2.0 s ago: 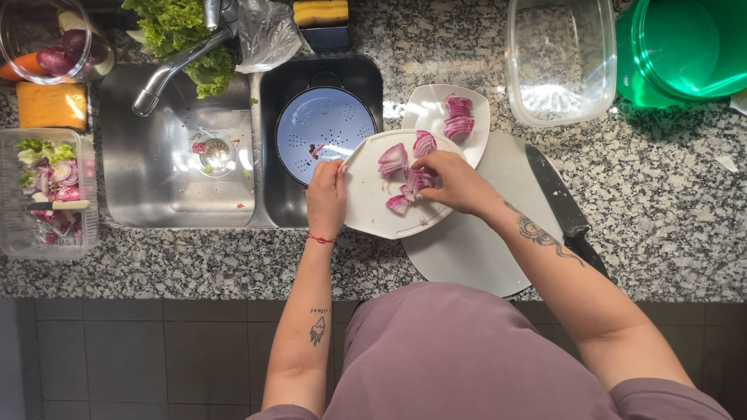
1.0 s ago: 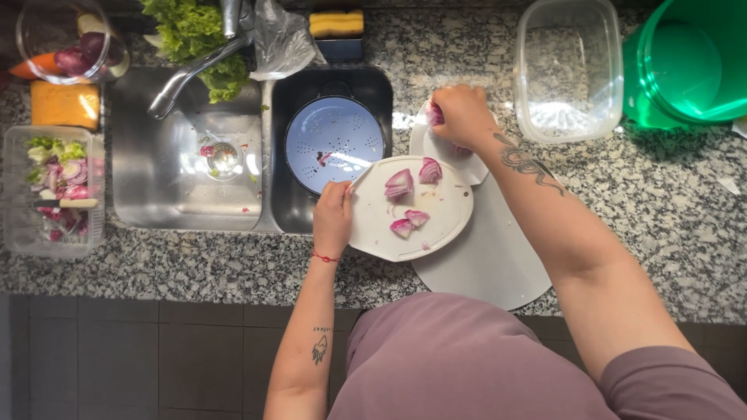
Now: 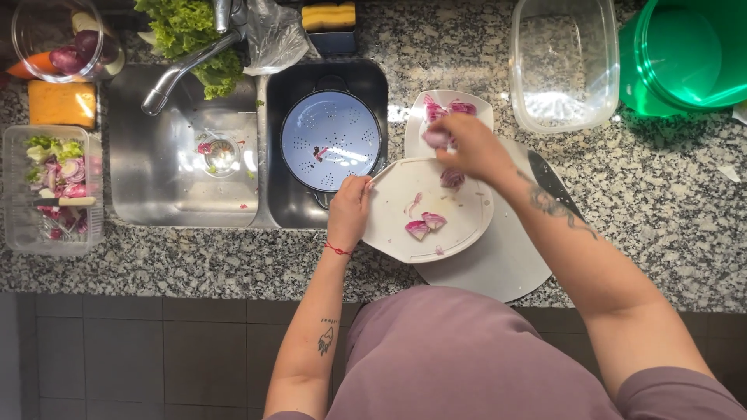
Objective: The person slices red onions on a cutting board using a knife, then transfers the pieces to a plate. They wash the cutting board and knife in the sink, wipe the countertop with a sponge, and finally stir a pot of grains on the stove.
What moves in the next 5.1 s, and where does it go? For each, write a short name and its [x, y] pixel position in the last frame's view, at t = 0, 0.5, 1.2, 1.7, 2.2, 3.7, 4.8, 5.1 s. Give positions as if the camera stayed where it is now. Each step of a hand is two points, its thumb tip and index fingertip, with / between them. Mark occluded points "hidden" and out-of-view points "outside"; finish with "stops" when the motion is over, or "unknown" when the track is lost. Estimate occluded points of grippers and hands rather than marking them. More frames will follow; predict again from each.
red onion chunk: [452, 177] [452, 177] [441, 173] [456, 162] [435, 127] hidden hidden hidden
small red onion pieces: [425, 225] [425, 225] [425, 225] [425, 225] [425, 225] [418, 204] [467, 156] [467, 156]
left hand: [371, 182]/[372, 183] [359, 184]/[362, 186] [358, 184]/[361, 185] [364, 185]/[367, 188] [357, 183]/[360, 184] [363, 183]/[366, 186] [345, 190]/[352, 191] [342, 198]/[349, 197]
right hand: [439, 157]/[431, 134] [438, 146]/[431, 125] [443, 180]/[439, 163] [456, 180]/[451, 154] [445, 138]/[430, 124] [427, 212]/[418, 196] [476, 202]/[470, 200] [451, 236]/[462, 202]

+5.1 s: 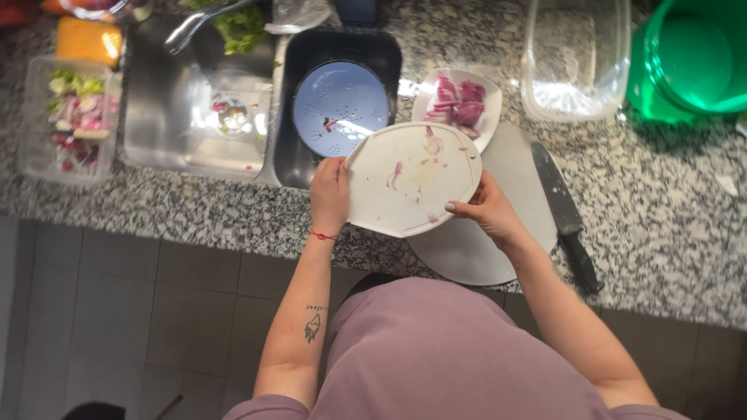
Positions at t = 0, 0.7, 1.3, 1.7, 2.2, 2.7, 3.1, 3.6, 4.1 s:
white plastic cutting board: [412, 178] [135, 183] outside outside outside outside outside outside outside
small cream-handled knife: [79, 134] [79, 134] [79, 134] hidden hidden hidden hidden [68, 150] [62, 147]
left hand: [342, 162]/[350, 163] [63, 215]/[75, 209] outside outside outside outside outside outside outside
right hand: [442, 204]/[457, 175] [222, 168]/[224, 146] outside outside [14, 138]/[1, 118] [39, 139]/[33, 131] [30, 155]/outside [58, 129]/[41, 128] [63, 149]/[54, 143]

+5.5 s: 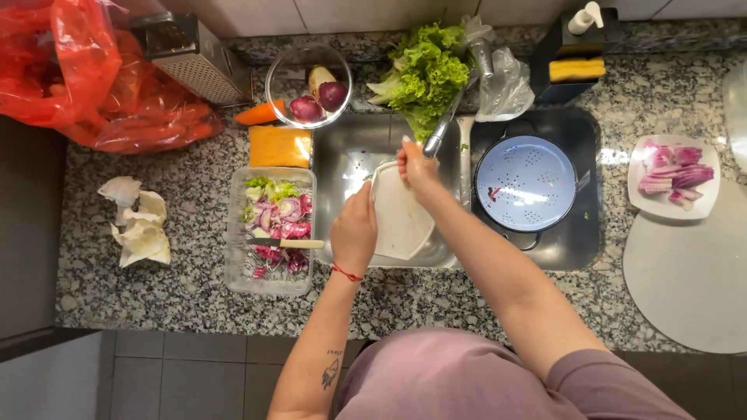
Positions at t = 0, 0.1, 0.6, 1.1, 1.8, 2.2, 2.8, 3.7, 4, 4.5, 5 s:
white plastic cutting board: [400, 211] [405, 211] [420, 203] [404, 180] [409, 188] [451, 184] [409, 186] [460, 187] [483, 194] [461, 235] [450, 218]
left hand: [371, 198]/[370, 184] [371, 199]/[369, 184] [363, 218]/[364, 210] [359, 165]/[364, 161] [346, 191]/[351, 187] [410, 182]/[396, 167] [404, 171]/[386, 168] [411, 251]/[409, 236] [407, 259]/[407, 246] [410, 221]/[414, 218] [402, 246]/[403, 212]
right hand: [405, 142]/[397, 160] [383, 143]/[393, 141] [448, 144]/[442, 146] [446, 158]/[443, 165] [459, 154]/[458, 152] [494, 162]/[490, 160] [443, 177]/[439, 172] [478, 225]/[481, 199] [486, 258]/[492, 234] [522, 259]/[513, 245] [493, 241]/[481, 235]

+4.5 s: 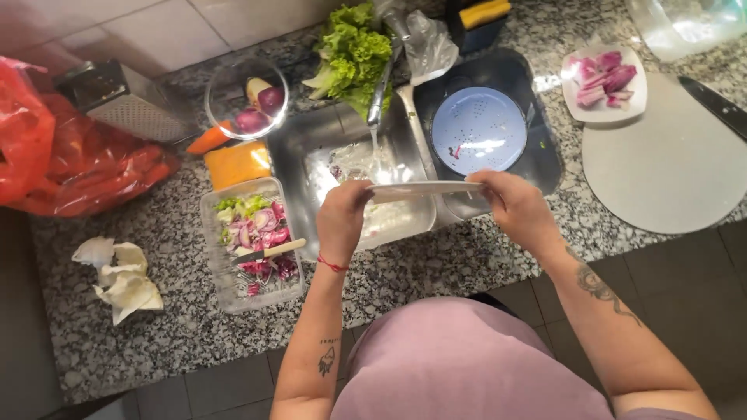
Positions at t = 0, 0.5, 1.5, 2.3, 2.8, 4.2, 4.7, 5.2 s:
white plastic cutting board: [423, 190] [409, 181] [438, 191] outside outside stops
large black-handled knife: [715, 106] [715, 106] [715, 106] hidden hidden [491, 143] [358, 140] [360, 132]
left hand: [372, 192]/[375, 188] [370, 215]/[357, 179] [385, 197]/[399, 189] [477, 40]/[474, 42] [494, 50]/[476, 38] [457, 192]/[457, 184] [383, 146]/[389, 145] [392, 131]/[388, 147]
right hand: [480, 191]/[468, 181] [453, 187]/[440, 184] [493, 186]/[484, 185] outside outside [488, 177]/[481, 161] [391, 169]/[393, 148] [408, 171]/[408, 151]

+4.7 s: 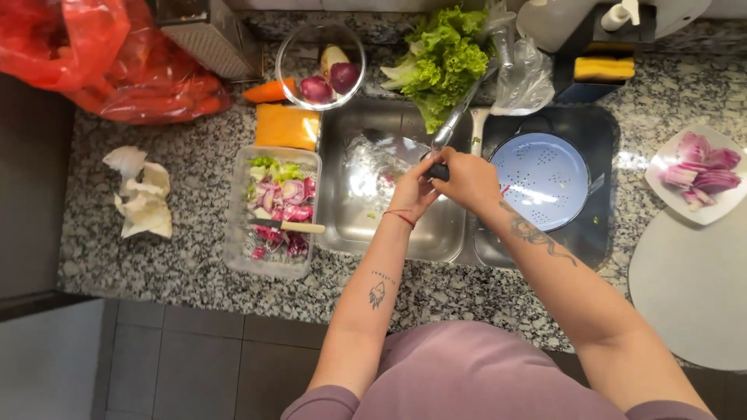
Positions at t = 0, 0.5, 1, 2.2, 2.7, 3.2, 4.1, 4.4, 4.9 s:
large black-handled knife: [414, 156] [422, 154] [453, 185] [483, 218] [516, 252] outside outside outside outside
left hand: [433, 157]/[439, 157] [448, 146]/[437, 159] [379, 155]/[384, 156] [421, 207]/[418, 204] [417, 223]/[413, 190] [602, 206]/[599, 201] [650, 136]/[641, 138] [597, 211]/[590, 199] [475, 245]/[468, 238]
right hand: [432, 185]/[442, 164] [449, 194]/[456, 175] [474, 211]/[476, 206] [522, 259]/[513, 239] [545, 295]/[537, 280] outside outside outside [613, 190]/[625, 159]

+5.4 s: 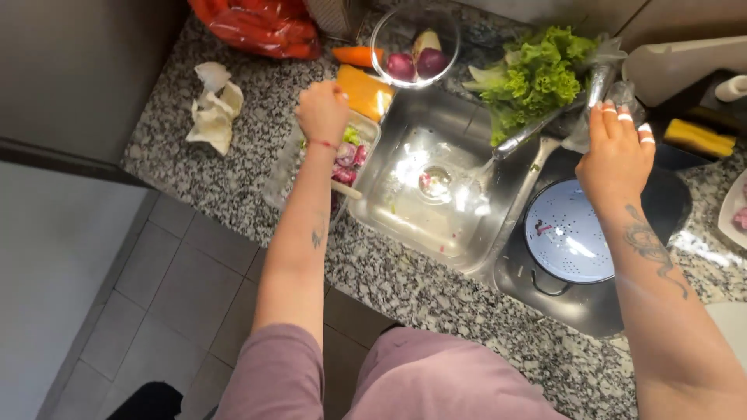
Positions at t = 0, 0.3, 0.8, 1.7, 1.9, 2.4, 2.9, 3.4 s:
folded yellow-orange cloth: [364, 92] [364, 92] [523, 244] outside [644, 352] [657, 370] outside outside
left hand: [338, 95]/[340, 91] [347, 84]/[330, 81] [512, 244]/[530, 207] [729, 296]/outside [725, 295]/outside [725, 310]/[746, 332] [723, 308]/outside [734, 298]/outside
right hand: [602, 152]/[599, 107] [601, 169]/[616, 127] [564, 327]/[645, 237] outside [655, 368]/[660, 354] [647, 369]/[642, 365] outside outside

